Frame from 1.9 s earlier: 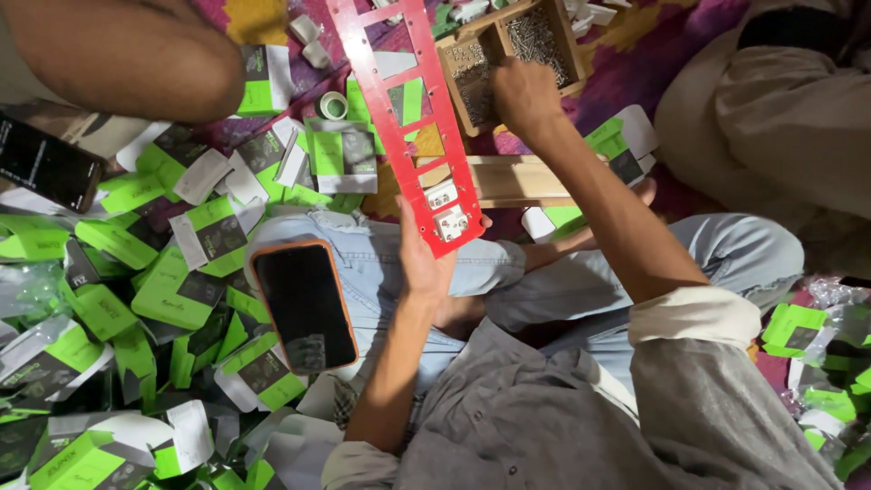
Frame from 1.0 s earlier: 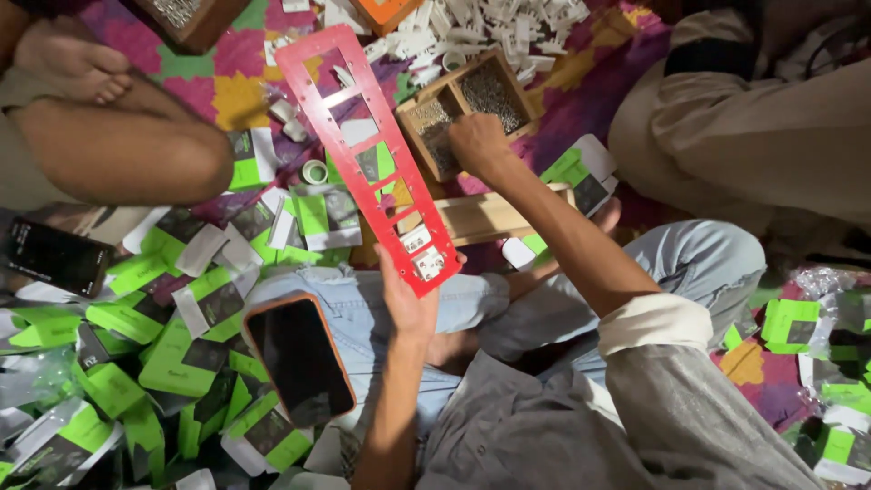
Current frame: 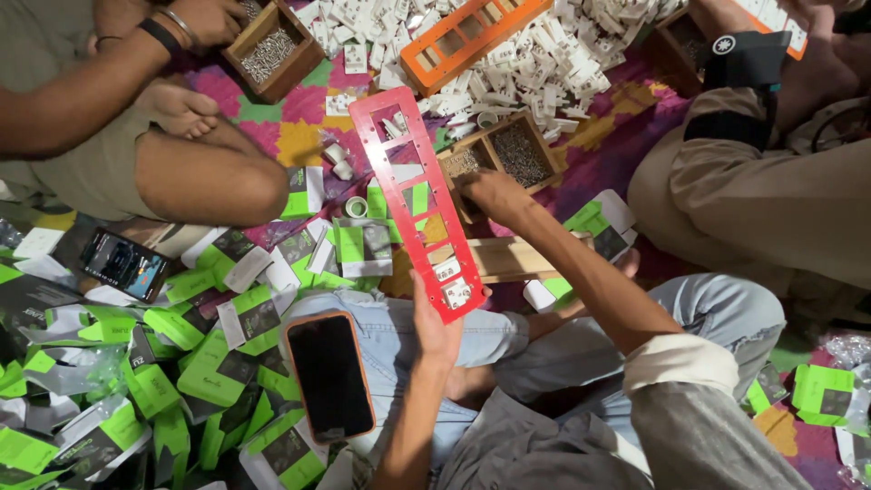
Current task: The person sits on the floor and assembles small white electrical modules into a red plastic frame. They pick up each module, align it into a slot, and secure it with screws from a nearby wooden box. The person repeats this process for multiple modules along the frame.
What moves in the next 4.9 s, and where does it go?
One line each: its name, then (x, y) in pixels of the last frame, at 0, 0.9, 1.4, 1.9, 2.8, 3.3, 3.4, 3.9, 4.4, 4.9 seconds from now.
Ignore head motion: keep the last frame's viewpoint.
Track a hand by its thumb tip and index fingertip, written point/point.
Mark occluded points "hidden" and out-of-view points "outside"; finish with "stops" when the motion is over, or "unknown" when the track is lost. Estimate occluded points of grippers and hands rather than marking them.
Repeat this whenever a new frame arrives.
red plastic frame with white modules: (416, 204) (417, 202) (439, 206) (435, 209) (437, 210) (439, 212) (434, 212) (422, 215) stops
left hand: (411, 272)/(448, 251) (415, 282)/(451, 261) (427, 285)/(457, 264) (426, 284)/(456, 263) (426, 285)/(456, 264) (425, 285)/(457, 263) (423, 285)/(452, 263) (416, 286)/(445, 264) stops
right hand: (470, 197)/(459, 191) (496, 237)/(499, 236) (486, 282)/(487, 270) (485, 280)/(488, 269) (485, 282)/(488, 272) (480, 291)/(487, 270) (480, 299)/(481, 269) (483, 303)/(484, 284) stops

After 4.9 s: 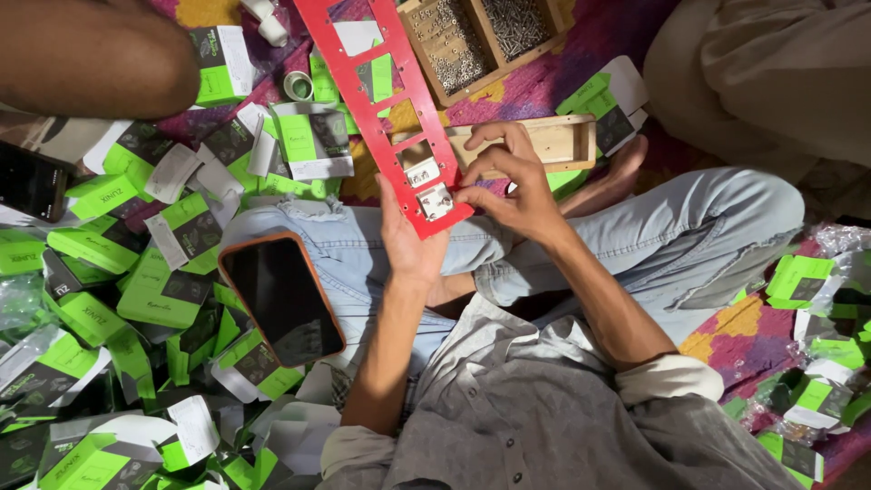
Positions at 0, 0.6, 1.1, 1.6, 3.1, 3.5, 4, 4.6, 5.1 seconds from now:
red plastic frame with white modules: (380, 87) (381, 86) (380, 89) (353, 97) (381, 83) (386, 74) (397, 74) (412, 70) (410, 74)
left hand: (376, 180)/(413, 153) (376, 180)/(414, 152) (389, 183)/(417, 153) (434, 179)/(410, 153) (444, 178)/(424, 155) (449, 182)/(431, 161) (455, 183)/(431, 157) (459, 188)/(442, 167) (457, 187)/(438, 159)
right hand: (454, 204)/(460, 171) (454, 204)/(459, 170) (452, 214)/(457, 170) (463, 189)/(451, 149) (496, 133)/(496, 128) (478, 176)/(474, 170) (476, 177)/(472, 170) (469, 186)/(472, 179) (469, 185)/(470, 181)

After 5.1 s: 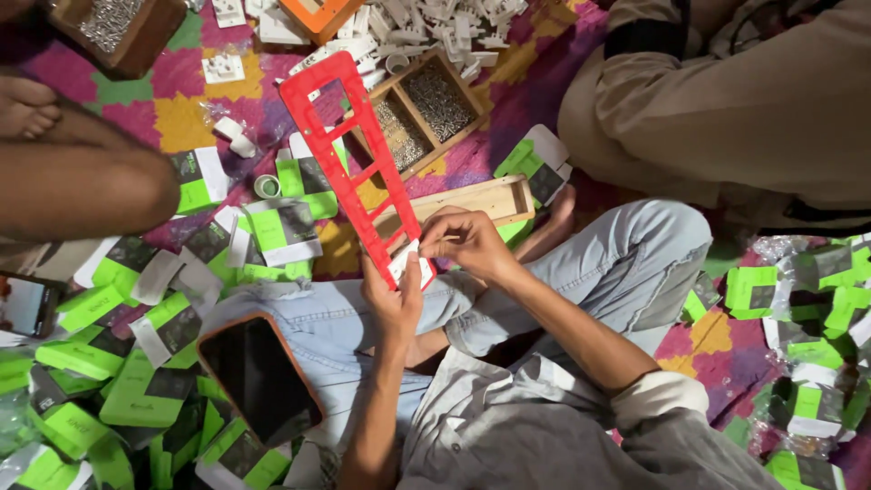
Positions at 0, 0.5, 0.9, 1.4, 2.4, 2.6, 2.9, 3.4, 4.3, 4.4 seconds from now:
red plastic frame with white modules: (357, 169) (365, 161) (358, 159) (365, 164) (377, 162) (375, 164) (378, 166) (353, 171) (362, 211) (349, 193)
left hand: (412, 254)/(391, 233) (413, 255)/(396, 246) (411, 255)/(393, 243) (414, 255)/(396, 245) (420, 256)/(405, 259) (420, 259)/(404, 260) (419, 258)/(402, 254) (413, 254)/(395, 252) (393, 259)/(379, 240) (388, 255)/(374, 238)
right hand: (425, 251)/(425, 248) (422, 252)/(423, 247) (421, 250)/(422, 244) (421, 246)/(423, 243) (421, 247)/(412, 233) (421, 250)/(412, 236) (419, 248)/(410, 236) (410, 240)/(413, 232) (446, 249)/(431, 236) (456, 195)/(441, 185)

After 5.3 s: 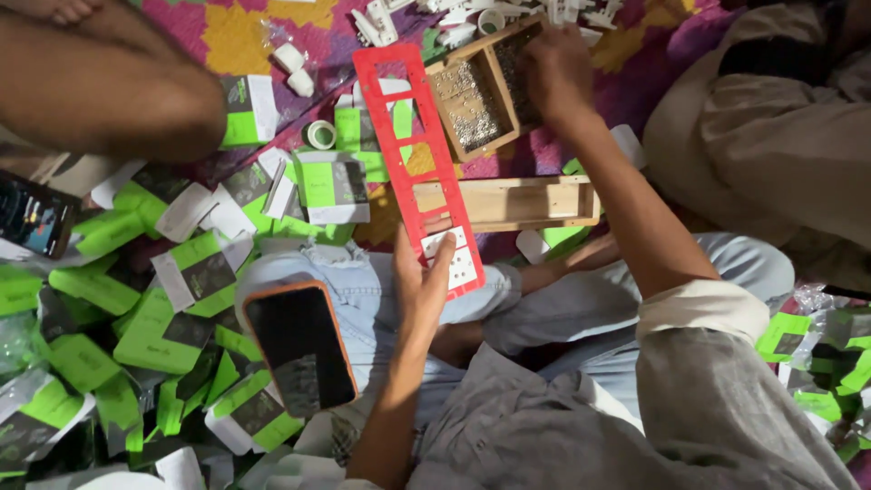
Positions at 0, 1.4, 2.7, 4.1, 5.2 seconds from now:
red plastic frame with white modules: (416, 170) (442, 145) (434, 145) (393, 142) (402, 144)
left hand: (450, 235)/(435, 214) (476, 247)/(456, 222) (470, 246)/(451, 231) (450, 234)/(432, 218) (459, 237)/(443, 220)
right hand: (530, 56)/(529, 54) (497, 242)/(498, 239) (519, 220)/(517, 219) (528, 103)/(532, 93) (490, 232)/(489, 227)

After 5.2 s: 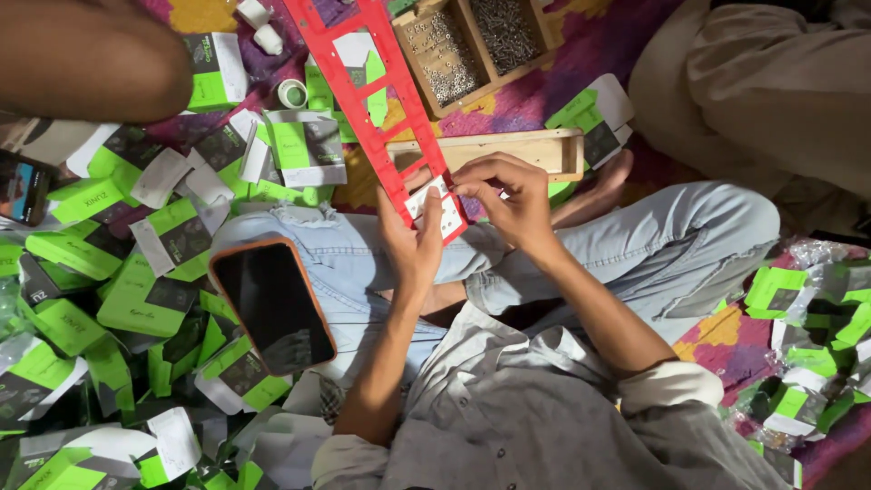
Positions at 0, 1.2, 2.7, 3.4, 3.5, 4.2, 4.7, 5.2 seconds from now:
red plastic frame with white modules: (370, 95) (405, 95) (416, 100) (355, 111) (356, 105) (314, 114) (317, 115) (321, 111)
left hand: (434, 192)/(416, 175) (450, 200)/(431, 180) (452, 205)/(433, 190) (414, 195)/(385, 171) (413, 198)/(382, 171) (391, 204)/(357, 181) (383, 200)/(359, 182) (385, 196)/(360, 179)
right hand: (463, 185)/(462, 180) (469, 192)/(463, 186) (460, 195)/(463, 192) (521, 78)/(522, 71) (516, 38)/(521, 28) (519, 51)/(511, 47) (509, 57)/(505, 47) (489, 60)/(476, 42)

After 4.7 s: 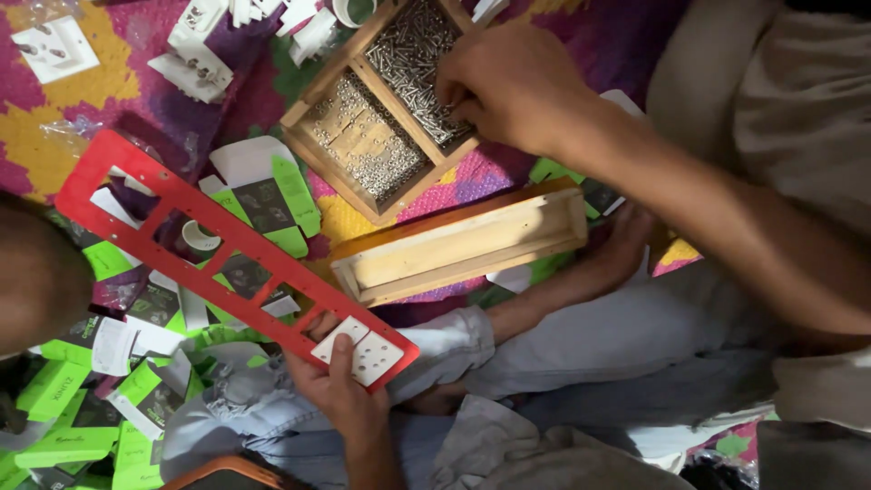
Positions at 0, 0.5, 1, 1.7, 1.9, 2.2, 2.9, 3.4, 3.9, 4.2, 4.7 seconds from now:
red plastic frame with white modules: (234, 261) (235, 259) (238, 258) (250, 252) (262, 241) (264, 256) (293, 265) (305, 264) (315, 259) (305, 266) (342, 258)
small metal screw: hidden hidden hidden hidden (436, 127) (443, 283) (414, 360) (415, 355) (420, 329) hidden hidden
left hand: (343, 337)/(311, 316) (343, 335)/(310, 315) (346, 333)/(314, 312) (353, 324)/(318, 302) (363, 318)/(330, 296) (377, 326)/(339, 301) (400, 341)/(373, 322) (408, 344)/(381, 325) (411, 344)/(385, 326) (407, 345)/(381, 332) (420, 349)/(397, 337)
right hand: (460, 110)/(451, 97) (433, 122)/(407, 104) (440, 130)/(429, 118) (442, 123)/(452, 108) (440, 140)/(462, 134) (455, 288)/(470, 279) (428, 367)/(420, 353) (428, 359)/(422, 351) (427, 331)/(423, 326) (423, 328)/(416, 321) (428, 311)/(417, 282)

